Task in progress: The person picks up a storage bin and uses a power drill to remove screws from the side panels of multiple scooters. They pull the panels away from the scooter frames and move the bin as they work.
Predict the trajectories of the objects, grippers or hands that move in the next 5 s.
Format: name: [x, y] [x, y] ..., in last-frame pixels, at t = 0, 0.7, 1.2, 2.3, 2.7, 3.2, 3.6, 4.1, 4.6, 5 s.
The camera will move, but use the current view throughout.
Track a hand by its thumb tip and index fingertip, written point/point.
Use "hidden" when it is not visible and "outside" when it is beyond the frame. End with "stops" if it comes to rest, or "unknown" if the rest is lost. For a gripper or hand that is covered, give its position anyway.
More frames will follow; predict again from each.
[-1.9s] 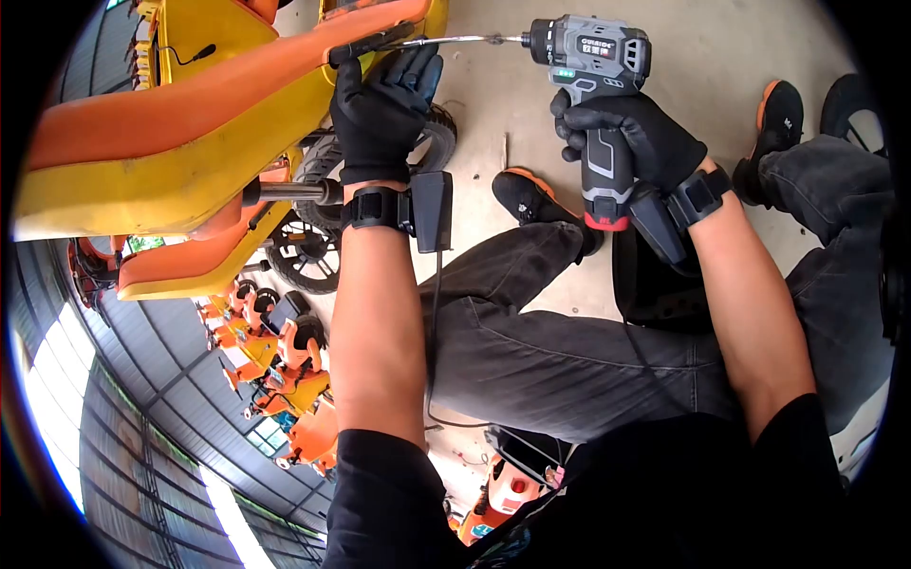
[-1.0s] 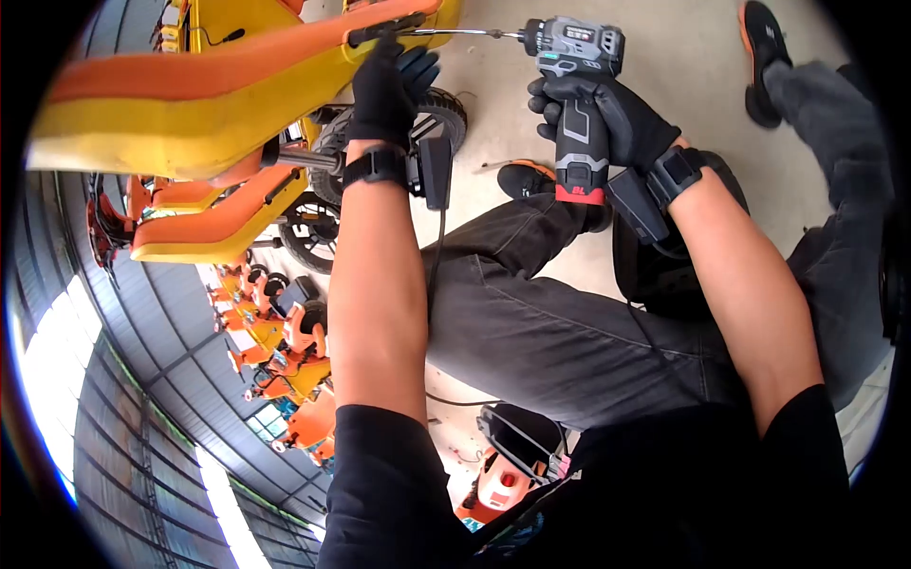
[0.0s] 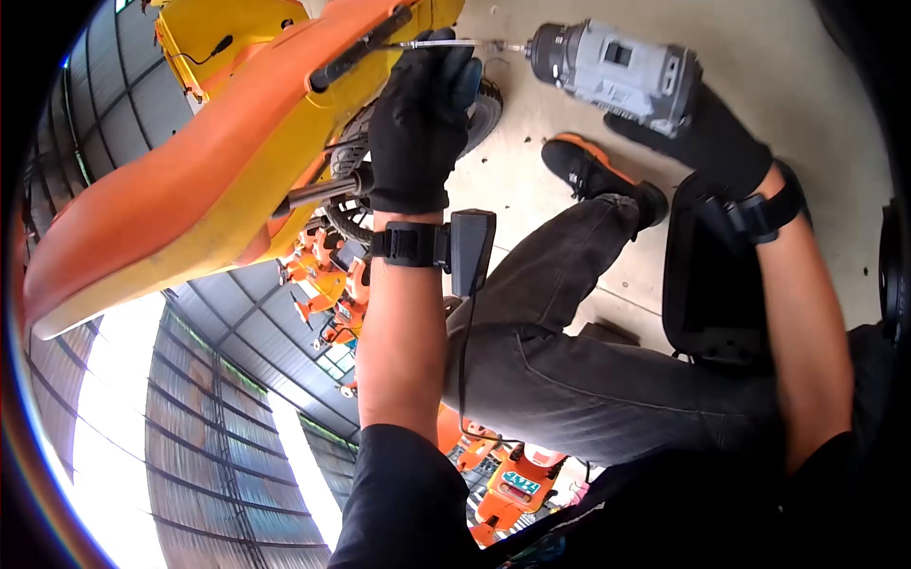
grey cordless power drill: [623, 83] [682, 82] [656, 99] [627, 118] [606, 109] [589, 95] [568, 71] [608, 67] [643, 69] [566, 196]
left hand: [447, 66]/[446, 40] [459, 57]/[477, 26] [425, 70]/[454, 40] [509, 64]/[491, 40] [444, 91]/[447, 55] [464, 124]/[460, 79] [320, 164]/[322, 148] [279, 154]/[288, 137] [303, 160]/[311, 139] [349, 160]/[334, 136]
right hand: [618, 121]/[615, 76] [653, 102]/[641, 70] [642, 141]/[633, 108] [603, 159]/[579, 128] [598, 158]/[588, 115] [624, 136]/[589, 93] [522, 119]/[485, 85] [623, 111]/[616, 69] [657, 134]/[641, 84] [587, 198]/[565, 150]

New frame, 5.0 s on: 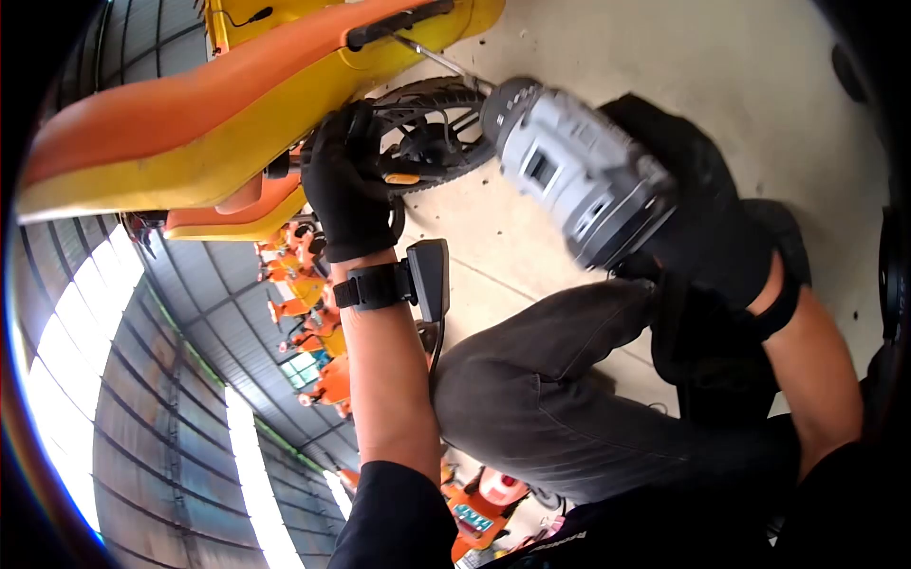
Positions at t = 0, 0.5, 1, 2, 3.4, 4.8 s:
grey cordless power drill: [584, 178] [542, 175] [560, 102] [541, 77] [183, 127] [212, 118]
left hand: [362, 127]/[354, 102] [351, 128]/[342, 104] [347, 120]/[342, 103] [360, 106]/[353, 91] [367, 97]/[361, 84] [404, 39]/[419, 16]
right hand: [604, 184]/[588, 130] [547, 203]/[547, 158] [560, 178]/[564, 129] [558, 149]/[539, 103] [198, 156]/[216, 95] [234, 151]/[240, 99]

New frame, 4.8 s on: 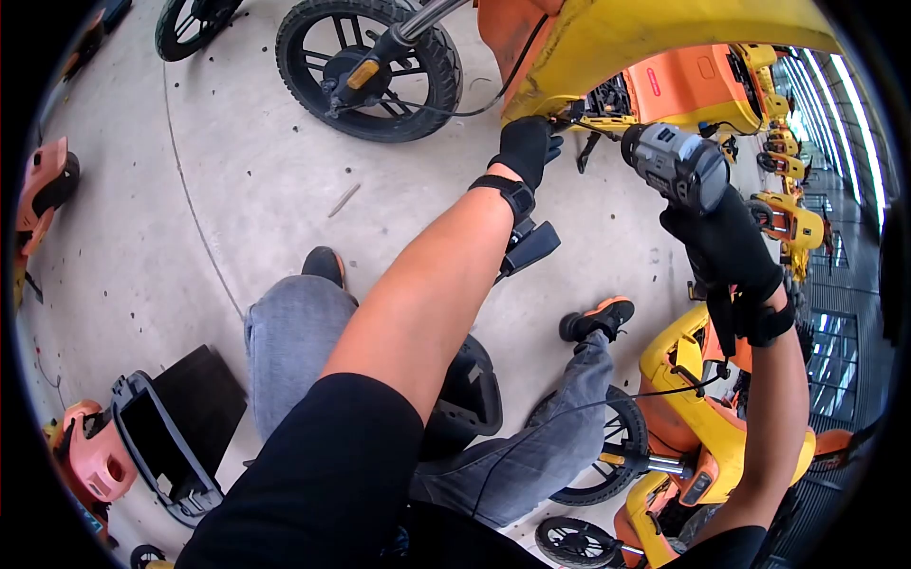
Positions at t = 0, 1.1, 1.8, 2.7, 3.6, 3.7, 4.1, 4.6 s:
grey cordless power drill: [683, 178] [645, 364] [559, 337] [536, 322] [664, 348] [666, 333] [620, 310] [677, 303]
left hand: [548, 114]/[553, 116] [556, 113]/[555, 124] [135, 450]/[125, 464] [225, 167]/[217, 126] [607, 406]/[615, 367] [617, 389]/[623, 359] [615, 356]/[615, 345] [676, 325]/[662, 335]
right hand: [676, 210]/[672, 183] [620, 374]/[627, 359] [545, 331]/[539, 336] [517, 329]/[516, 328] [653, 344]/[645, 340] [649, 341]/[637, 333] [599, 324]/[590, 291] [732, 341]/[720, 333]

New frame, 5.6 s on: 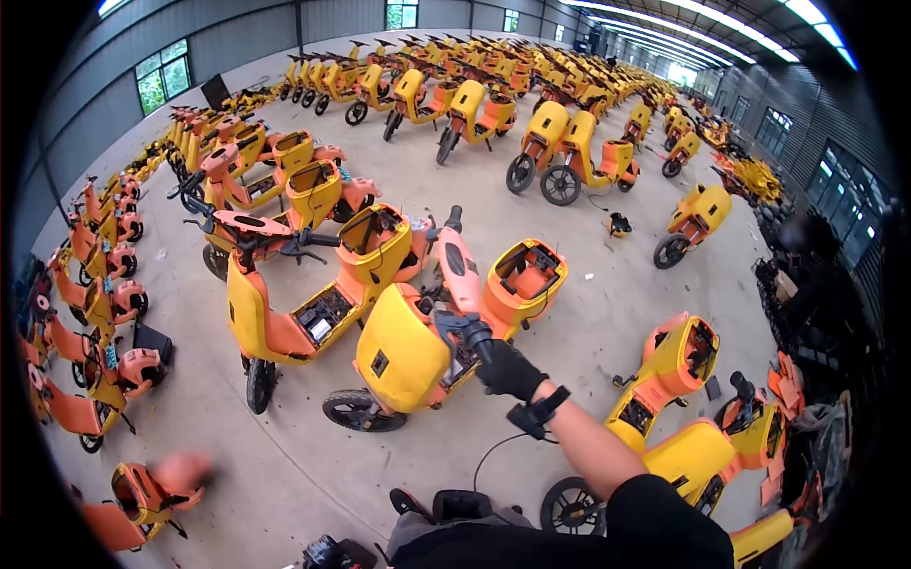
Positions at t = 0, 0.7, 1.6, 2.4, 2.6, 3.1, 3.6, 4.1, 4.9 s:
grey cordless power drill: [322, 555] [308, 551] outside [331, 559] [315, 540] [310, 537] [323, 543] [273, 537] [195, 425]
black plastic storage bin: [461, 508] [461, 508] [461, 508] [461, 508] [461, 508] [465, 526] [406, 510] [334, 492] [280, 426]
black storage bin with grey rim: [336, 557] [336, 557] [336, 557] [336, 557] [336, 557] [332, 556] [334, 568] [263, 521] [197, 424]
left hand: [330, 533]/[333, 538] [314, 542]/[317, 541] [381, 564]/[388, 566] [341, 563]/[333, 564] [329, 548]/[322, 546] [316, 543]/[317, 544] [333, 548]/[327, 546] [283, 538]/[278, 539] [202, 434]/[198, 432]
right hand: [476, 366]/[478, 354] [557, 320]/[551, 308] [586, 340]/[590, 340] [438, 500]/[439, 498] [461, 521]/[456, 508] [470, 525]/[463, 515] [412, 524]/[404, 522] [337, 500]/[330, 500] [272, 420]/[270, 414]

